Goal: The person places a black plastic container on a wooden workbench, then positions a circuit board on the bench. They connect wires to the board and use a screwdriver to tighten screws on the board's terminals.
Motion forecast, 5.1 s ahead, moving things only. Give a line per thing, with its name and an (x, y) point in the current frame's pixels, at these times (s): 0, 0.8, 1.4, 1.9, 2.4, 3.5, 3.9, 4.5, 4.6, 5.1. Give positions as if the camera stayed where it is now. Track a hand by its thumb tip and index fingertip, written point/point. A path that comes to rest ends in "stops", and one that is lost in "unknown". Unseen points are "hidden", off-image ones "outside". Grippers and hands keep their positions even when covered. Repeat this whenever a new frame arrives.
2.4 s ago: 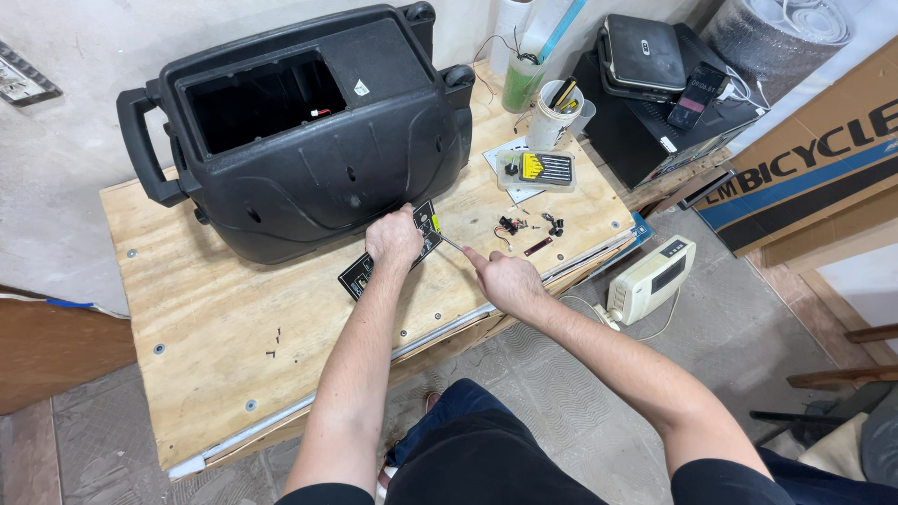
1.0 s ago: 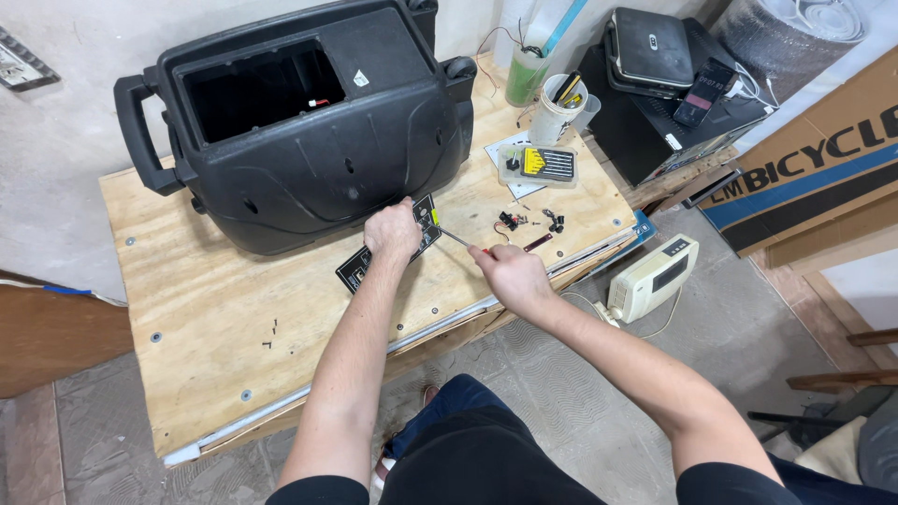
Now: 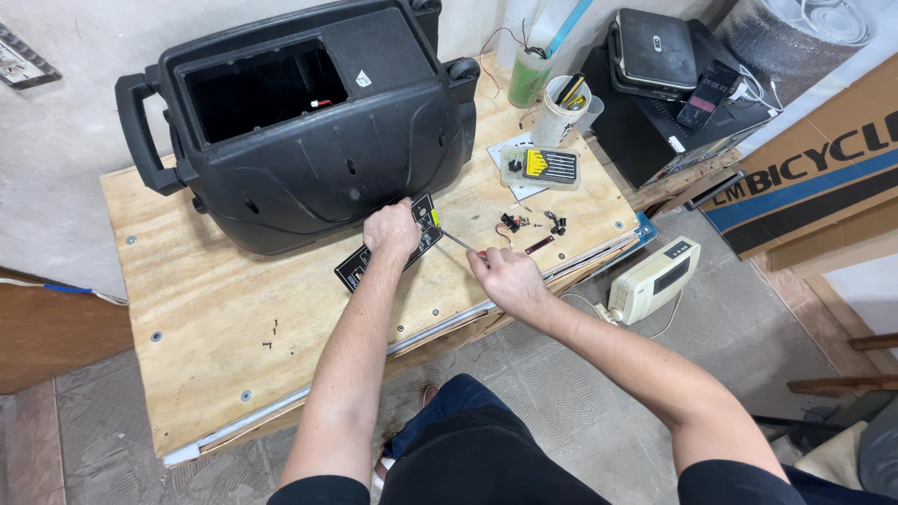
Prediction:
black control panel with circuit board: (389, 245) (389, 245) (391, 246) (391, 245) (392, 245) (402, 247) (414, 268) (412, 274) stops
long red-handled screwdriver: (477, 254) (476, 253) (475, 252) (476, 251) (475, 250) (500, 240) (468, 231) (463, 243) (463, 242) (457, 236)
left hand: (416, 228)/(406, 204) (417, 227)/(406, 203) (416, 228)/(406, 204) (418, 229)/(407, 204) (418, 228)/(407, 204) (432, 228)/(437, 209) (447, 278)/(445, 239) (450, 288)/(442, 260) (442, 285)/(434, 265) (442, 286)/(435, 279)
right hand: (483, 264)/(472, 254) (479, 264)/(472, 255) (475, 265)/(466, 246) (476, 263)/(467, 245) (474, 264)/(466, 248) (506, 259)/(504, 255) (472, 252)/(474, 250) (469, 267)/(473, 255) stops

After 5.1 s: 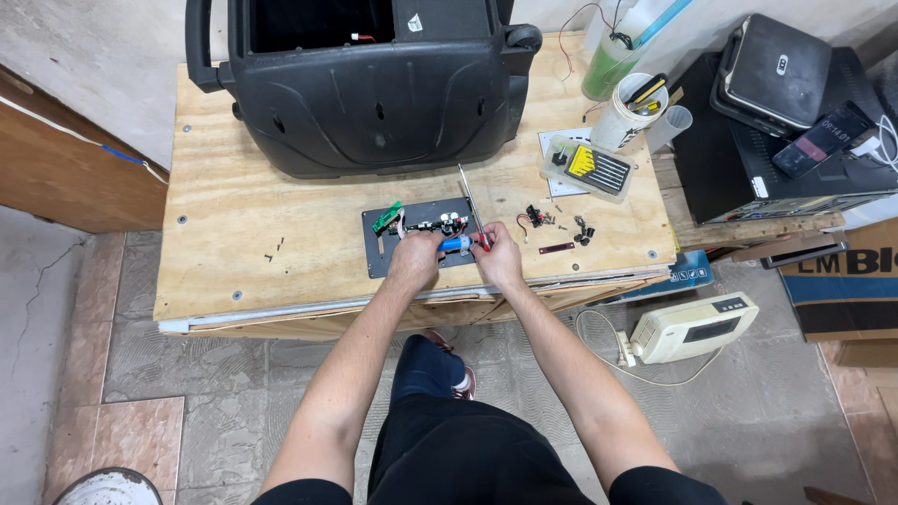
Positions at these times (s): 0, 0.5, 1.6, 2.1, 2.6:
long red-handled screwdriver: (474, 212) (481, 208) (485, 212) (495, 214) (494, 216)
left hand: (445, 256)/(441, 247) (444, 254)/(440, 248) (447, 258)/(445, 244) (369, 241)/(358, 239) (361, 247)/(354, 249)

